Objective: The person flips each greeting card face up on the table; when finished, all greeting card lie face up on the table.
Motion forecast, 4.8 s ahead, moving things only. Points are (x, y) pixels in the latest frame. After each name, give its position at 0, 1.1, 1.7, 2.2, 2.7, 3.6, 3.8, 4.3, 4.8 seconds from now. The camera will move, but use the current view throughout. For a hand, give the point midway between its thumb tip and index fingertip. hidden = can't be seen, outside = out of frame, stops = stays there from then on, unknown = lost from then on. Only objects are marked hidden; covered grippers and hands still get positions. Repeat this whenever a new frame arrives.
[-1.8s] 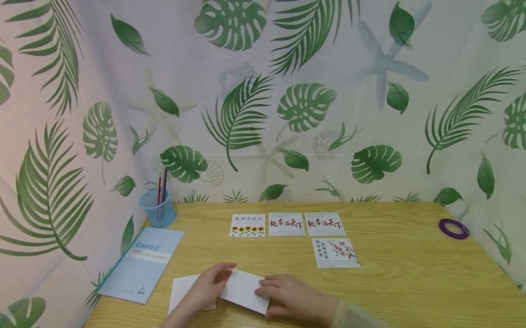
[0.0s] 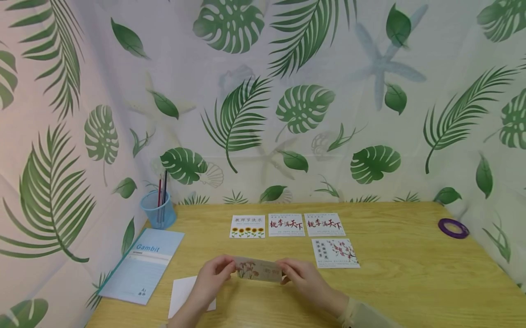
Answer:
greeting card with pink carnations: (257, 270) (274, 256) (283, 252) (288, 253) stops
left hand: (248, 254) (264, 246) (271, 243) (275, 247) (278, 249) (278, 249) (278, 249) (279, 249) (271, 247)
right hand: (283, 257) (300, 242) (307, 241) (312, 245) (311, 247) (311, 249) (310, 249) (311, 249) (305, 250)

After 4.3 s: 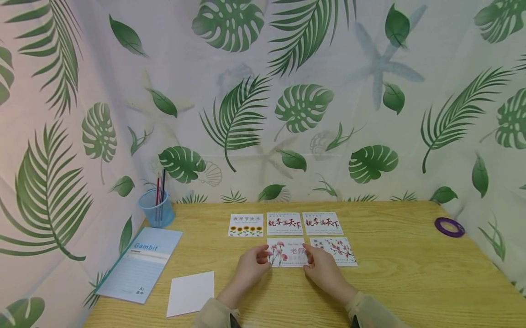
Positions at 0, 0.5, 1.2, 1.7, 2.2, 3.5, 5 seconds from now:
left hand: (277, 248) (269, 246) (233, 249) (213, 255) (205, 262) (205, 278) (207, 278)
right hand: (309, 248) (303, 249) (286, 249) (272, 253) (258, 261) (227, 282) (220, 286)

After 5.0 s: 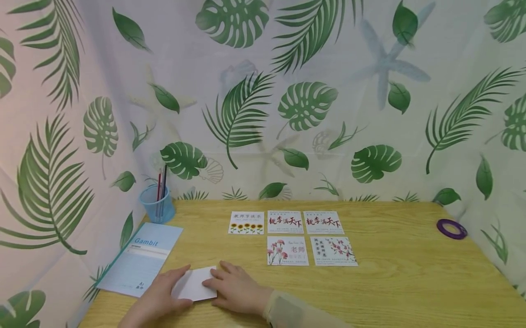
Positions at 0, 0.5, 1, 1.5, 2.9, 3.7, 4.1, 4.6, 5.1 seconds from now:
greeting card with red calligraphy: (196, 284) (195, 281) (196, 274) (201, 274) (213, 260) (228, 253) (235, 251) (241, 249) (243, 248)
left hand: (207, 275) (207, 271) (205, 261) (199, 264) (206, 249) (220, 242) (227, 241) (233, 239) (235, 240)
right hand: (220, 282) (222, 274) (226, 267) (230, 263) (245, 238) (260, 238) (265, 238) (269, 238) (269, 237)

